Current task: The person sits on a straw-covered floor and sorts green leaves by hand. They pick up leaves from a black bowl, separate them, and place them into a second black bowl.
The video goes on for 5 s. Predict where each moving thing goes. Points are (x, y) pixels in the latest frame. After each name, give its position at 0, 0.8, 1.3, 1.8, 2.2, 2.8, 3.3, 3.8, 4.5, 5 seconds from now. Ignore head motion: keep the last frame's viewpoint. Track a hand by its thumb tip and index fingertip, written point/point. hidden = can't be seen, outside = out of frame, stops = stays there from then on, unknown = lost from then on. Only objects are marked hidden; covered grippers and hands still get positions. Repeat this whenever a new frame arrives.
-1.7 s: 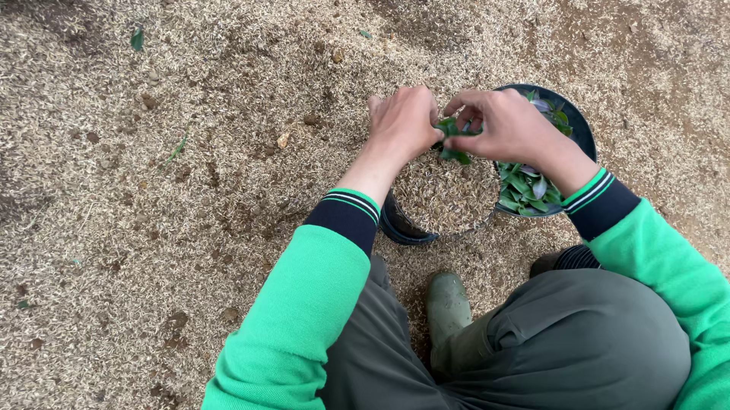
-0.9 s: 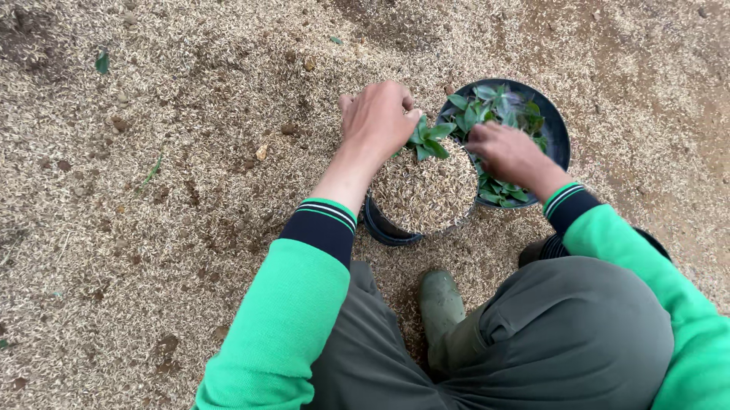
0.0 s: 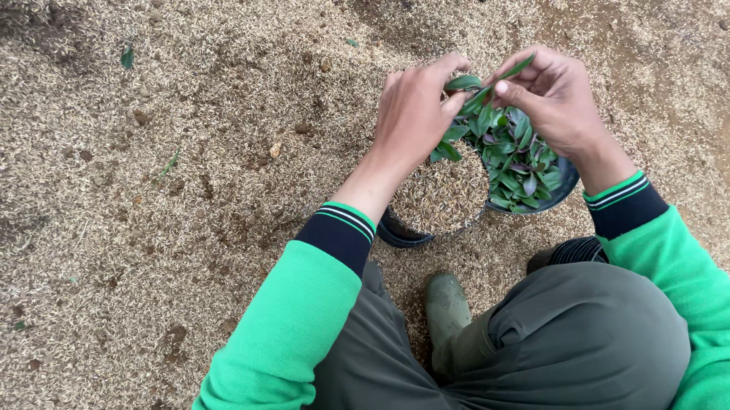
green leafy cutting: (485, 87) (499, 106) (485, 100) (462, 126) (437, 139) (428, 143) (437, 144) (442, 149) stops
green leafy cutting: hidden hidden hidden hidden hidden hidden hidden hidden (525, 135) (466, 106)
left hand: (464, 95)/(464, 73) (484, 101)/(484, 96) (472, 95)/(466, 94) (434, 84)/(433, 69) (439, 90)/(437, 72) (437, 99)/(435, 79) (434, 101)/(434, 80) (431, 107)/(430, 97) (441, 108)/(439, 99) (466, 95)/(464, 101)
right hand: (490, 81)/(492, 69) (536, 61)/(512, 70) (484, 95)/(481, 85) (450, 132)/(451, 124) (429, 153)/(430, 139) (429, 155)/(438, 141) (435, 156)/(435, 129) (495, 130)/(494, 122) (513, 107)/(527, 115) (477, 100)/(482, 94)

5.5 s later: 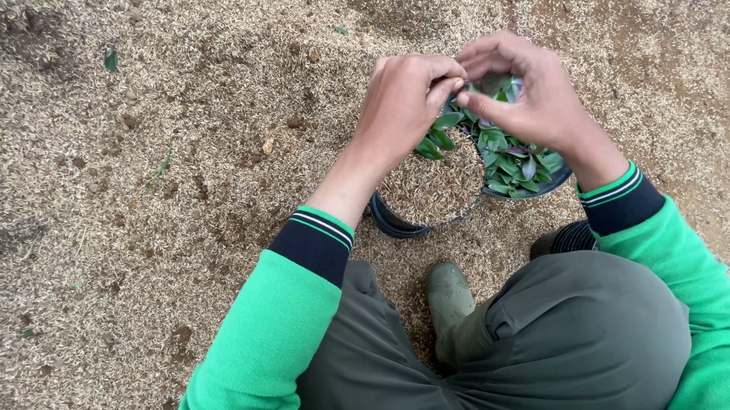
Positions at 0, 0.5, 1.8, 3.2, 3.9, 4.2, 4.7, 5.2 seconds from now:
green leafy cutting: (485, 88) (499, 77) (466, 112) (451, 122) (443, 127) (438, 129) (445, 125) (453, 131)
left hand: (461, 78)/(467, 81) (458, 80)/(463, 75) (425, 121)/(421, 122) (421, 117)/(423, 121) (418, 117)/(426, 120) (413, 114)/(425, 111) (416, 107)/(430, 106) (423, 100)/(426, 109)
right hand: (463, 100)/(462, 63) (477, 87)/(475, 72) (463, 124)/(457, 105) (449, 137)/(447, 120) (445, 139)/(437, 127) (449, 140)/(438, 126) (454, 134)/(452, 122) (488, 116)/(471, 102)

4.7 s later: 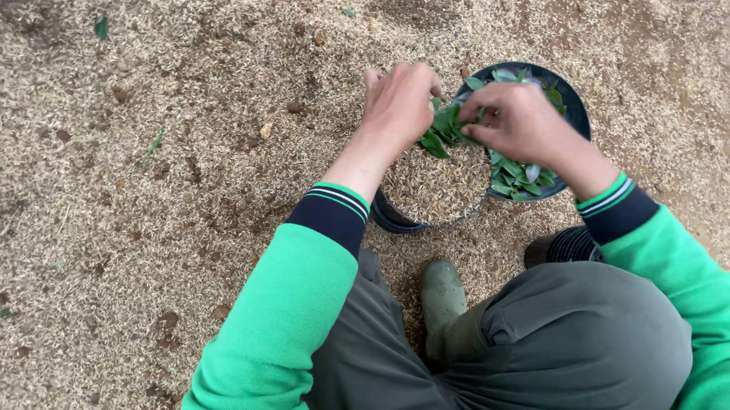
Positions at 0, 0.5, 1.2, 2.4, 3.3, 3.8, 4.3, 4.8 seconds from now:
green leafy cutting: hidden hidden (545, 94) (518, 68) (520, 69) (525, 71) (512, 84) (508, 88)
left hand: (422, 99)/(437, 100) (430, 93)/(432, 103) (441, 94)/(448, 95) (472, 82)/(480, 84) (486, 78)/(493, 68) (476, 70)/(479, 69) (475, 92)/(476, 88) (461, 84)/(457, 84)
right hand: (460, 131)/(458, 118) (496, 114)/(479, 98) (541, 80)/(546, 66) (501, 77)/(499, 66) (510, 73)/(515, 62) (501, 79)/(514, 63) (490, 92)/(504, 80) (484, 95)/(498, 82)

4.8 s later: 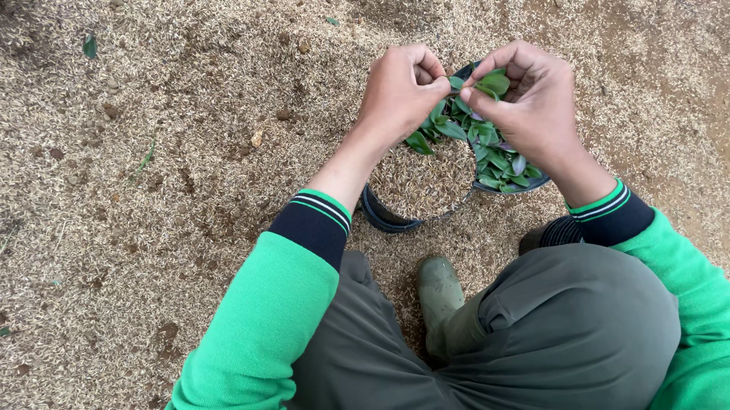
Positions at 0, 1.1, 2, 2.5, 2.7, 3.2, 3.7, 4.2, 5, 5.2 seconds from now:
green leafy cutting: (488, 84) (483, 120) (464, 112) (459, 114) (457, 118) (457, 124) (456, 121) (458, 129) (458, 129) hidden
green and purple leafy cutting: hidden hidden hidden hidden hidden hidden hidden hidden (525, 137) (515, 123)
left hand: (444, 83)/(440, 83) (423, 134)/(433, 137) (426, 128)/(434, 136) (427, 126)/(432, 143) (427, 126)/(438, 139) (428, 125)/(457, 95) (427, 126)/(459, 85) (430, 125)/(460, 89) (454, 95)/(471, 90) (483, 120)/(490, 99)
right hand: (466, 92)/(479, 78) (463, 127)/(475, 104) (449, 129)/(459, 79) (442, 135)/(453, 79) (440, 132)/(448, 78) (451, 148)/(442, 72) (454, 131)/(454, 71) (462, 125)/(468, 69) (534, 120)/(524, 113) (533, 112)/(522, 106)

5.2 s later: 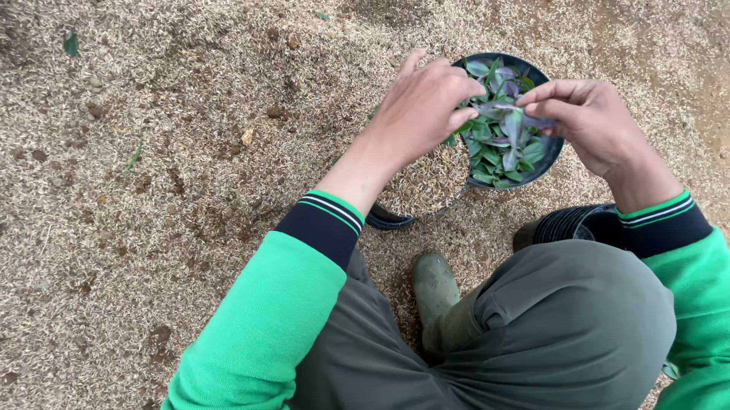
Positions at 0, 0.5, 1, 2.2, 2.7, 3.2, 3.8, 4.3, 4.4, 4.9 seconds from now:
green and purple leafy cutting: (508, 117) (495, 117) (519, 84) (494, 97) (498, 86) (448, 124) (435, 132) (422, 134) stops
left hand: (476, 115)/(482, 94) (483, 108)/(481, 107) (495, 97)/(494, 92) (473, 96)/(482, 88) (472, 94)/(475, 84) (400, 136)/(417, 138) (391, 136)/(403, 140) (393, 139)/(405, 140) (391, 137)/(405, 139) (393, 134)/(407, 132)
right hand: (525, 106)/(514, 101) (510, 100)/(500, 92) (472, 116)/(473, 41) (474, 115)/(484, 88) (491, 100)/(494, 81) (443, 133)/(447, 109) (436, 140)/(430, 107) (425, 142)/(415, 101) (427, 141)/(417, 100) (417, 138)/(407, 90)

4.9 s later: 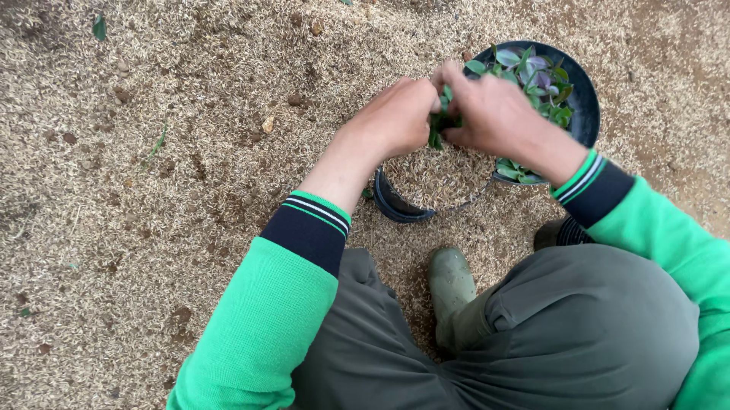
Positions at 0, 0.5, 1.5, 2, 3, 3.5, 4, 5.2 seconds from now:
green leafy cutting: hidden hidden (525, 133) (540, 105) (519, 116) (497, 113) (483, 111) (488, 113)
left hand: (415, 125)/(429, 123) (428, 101)/(451, 100) (442, 91)/(453, 92) (493, 97)/(491, 96) (468, 109)/(481, 123) (445, 120)/(459, 124) (454, 110)/(466, 115) (454, 129)/(466, 136)
right hand: (440, 130)/(431, 79) (468, 140)/(466, 94) (515, 114)/(532, 115) (529, 106)/(522, 92) (512, 120)/(516, 105) (482, 121)/(489, 104) (474, 125)/(480, 89) (479, 128)/(483, 100)

